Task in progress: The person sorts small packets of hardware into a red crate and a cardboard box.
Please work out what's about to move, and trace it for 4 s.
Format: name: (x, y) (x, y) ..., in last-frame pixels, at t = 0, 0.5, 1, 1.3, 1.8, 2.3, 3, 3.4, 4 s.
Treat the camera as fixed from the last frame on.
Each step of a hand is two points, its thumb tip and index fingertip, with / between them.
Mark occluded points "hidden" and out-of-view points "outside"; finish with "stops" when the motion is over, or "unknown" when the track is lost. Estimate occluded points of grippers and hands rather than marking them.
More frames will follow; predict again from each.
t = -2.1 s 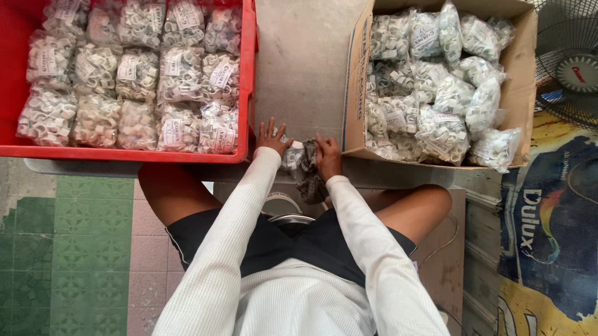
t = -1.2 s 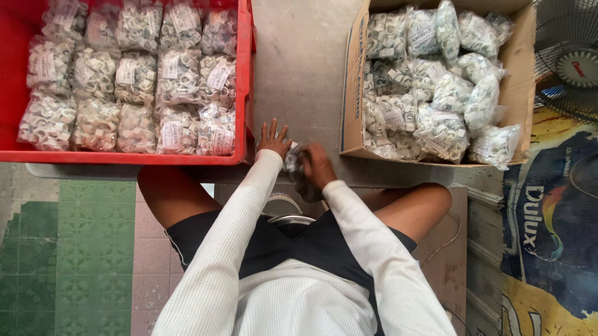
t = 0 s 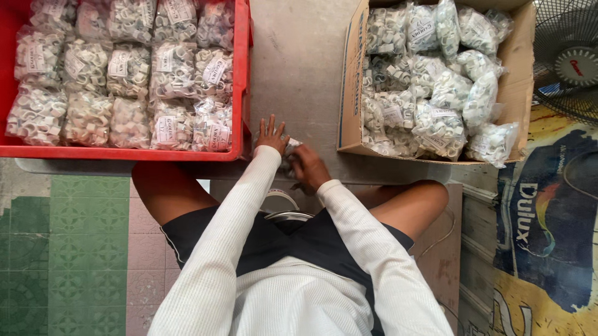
clear packet of white cable clips: (290, 153) (289, 152) (289, 141) (288, 142) (286, 140) (286, 138) (289, 143) (294, 145) (295, 143)
dark checked cloth: (301, 174) (300, 168) (312, 181) (313, 168) (299, 162) (299, 162) (304, 163) (310, 164) (314, 179)
left hand: (282, 142)/(288, 136) (282, 141)/(288, 135) (285, 137)/(291, 125) (279, 145)/(285, 126) (274, 141)/(284, 128) (273, 139)/(286, 126) (296, 133)/(286, 130) (288, 131)/(279, 102) (278, 149)/(277, 147)
right hand: (293, 161)/(289, 154) (296, 160)/(292, 150) (301, 170)/(304, 165) (304, 140)/(303, 131) (289, 152)/(282, 140) (295, 155)/(284, 143) (311, 142)/(313, 142) (305, 141)/(324, 129) (312, 169)/(309, 152)

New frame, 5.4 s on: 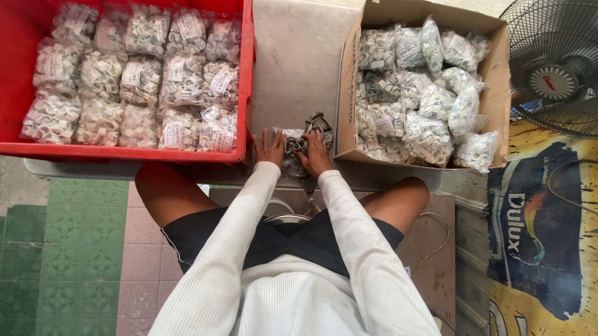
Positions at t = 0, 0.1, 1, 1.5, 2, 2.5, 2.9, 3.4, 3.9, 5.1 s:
dark checked cloth: (311, 142) (311, 141) (309, 146) (305, 152) (304, 146) (296, 151) (293, 149) (301, 144) (297, 145) (299, 149)
right hand: (295, 151)/(301, 138) (296, 152)/(302, 130) (297, 157)/(298, 134) (303, 176)/(285, 159) (305, 129)/(312, 116) (290, 142)/(309, 124) (303, 157)/(302, 125) (309, 151)/(310, 123) (306, 153)/(306, 126) (309, 168)/(296, 142)

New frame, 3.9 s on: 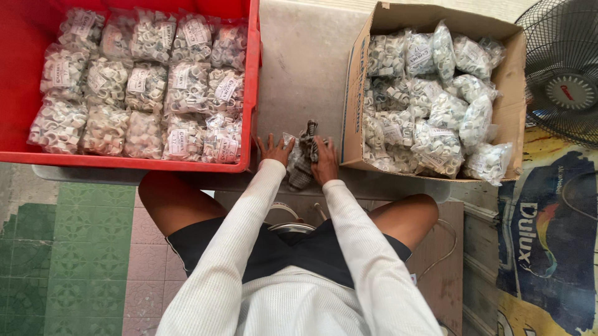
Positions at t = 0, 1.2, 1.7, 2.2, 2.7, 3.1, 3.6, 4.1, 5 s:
dark checked cloth: (306, 155) (308, 161) (302, 169) (293, 167) (294, 151) (304, 174) (300, 137) (308, 162) (334, 127)
left hand: (284, 153)/(293, 141) (291, 148)/(298, 139) (284, 155)/(289, 146) (280, 157)/(288, 147) (279, 157)/(286, 146) (284, 145)/(278, 135) (290, 159)/(290, 150) (287, 154)/(292, 142) (293, 155)/(287, 134)
right hand: (314, 163)/(314, 136) (317, 179)/(304, 152) (310, 186)/(296, 156) (301, 199)/(292, 166) (304, 176)/(298, 146) (305, 180)/(300, 171) (307, 146)/(301, 126) (320, 179)/(306, 162) (300, 151)/(310, 143)

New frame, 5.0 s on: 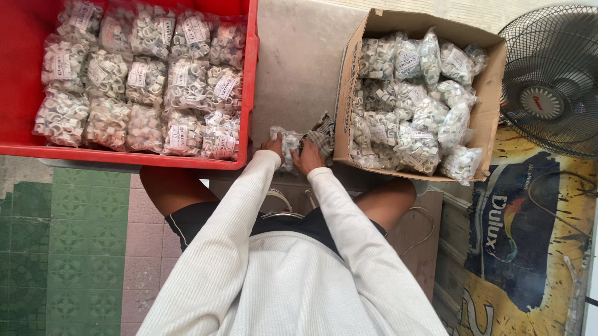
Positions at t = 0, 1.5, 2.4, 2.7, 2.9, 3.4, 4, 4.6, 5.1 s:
clear packet of white cable clips: (287, 147) (289, 158) (301, 150) (301, 149) (302, 147) (297, 155) (293, 156) (298, 125) (226, 86)
left hand: (285, 153)/(279, 131) (293, 144)/(285, 140) (303, 140)/(288, 138) (292, 127)/(291, 137) (306, 138)/(293, 127) (303, 141)/(288, 137) (299, 151)/(285, 140) (311, 126)/(292, 102) (235, 125)/(216, 38)
right hand: (291, 152)/(301, 144) (286, 160)/(291, 149) (300, 155)/(306, 149) (308, 144)/(308, 144) (298, 154)/(304, 140) (301, 154)/(308, 142) (297, 148)/(301, 145) (299, 140)/(309, 111) (239, 110)/(275, 37)

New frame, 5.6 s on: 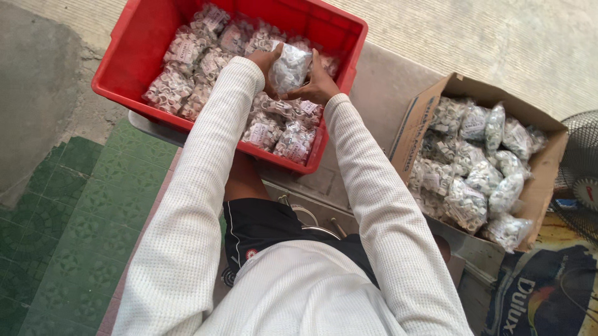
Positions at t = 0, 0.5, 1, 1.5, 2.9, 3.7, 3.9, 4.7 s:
clear packet of white cable clips: (290, 67) (263, 62) (252, 76) (250, 74) (247, 78) stops
left hand: (275, 102)/(282, 43) (243, 85)/(256, 39) (239, 83)/(249, 61) (230, 73)/(248, 59) (299, 91)/(304, 82) (430, 164)/(432, 149) (425, 165)/(426, 155) (413, 166)/(408, 168)
right hand: (282, 95)/(315, 48) (250, 83)/(288, 43) (254, 88)/(255, 67) (255, 90)/(245, 56) (306, 99)/(309, 84) (440, 172)/(447, 153) (439, 175)/(444, 159) (425, 171)/(418, 171)

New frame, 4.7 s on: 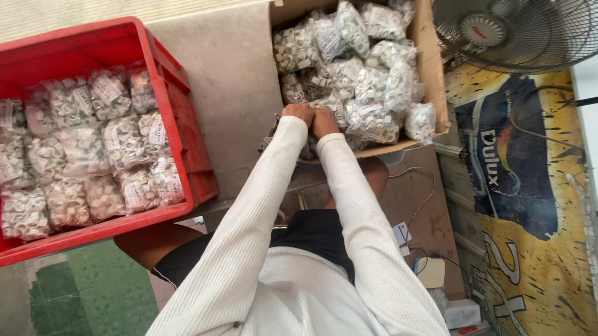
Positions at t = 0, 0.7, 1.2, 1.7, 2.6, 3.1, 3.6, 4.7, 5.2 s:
dark checked cloth: (270, 142) (270, 142) (270, 142) (270, 142) (269, 167) (248, 168) (254, 168) (256, 178) (254, 174)
clear packet of white cable clips: (316, 119) (318, 126) (257, 162) (245, 158) (250, 167) (244, 164) (247, 158) (252, 159) (244, 162)
left hand: (305, 116)/(304, 120) (324, 103)/(316, 105) (257, 153)/(248, 136) (247, 159)/(232, 147) (253, 177)/(239, 155) (244, 164)/(239, 150) (245, 167)/(240, 151) (250, 172)/(240, 151) (253, 178)/(240, 152)
right hand: (315, 115)/(311, 118) (322, 128)/(331, 118) (253, 161)/(257, 139) (241, 154)/(243, 141) (262, 161)/(259, 142) (251, 183)/(234, 172) (252, 183)/(242, 168) (254, 188)/(253, 169) (250, 175)/(252, 161)

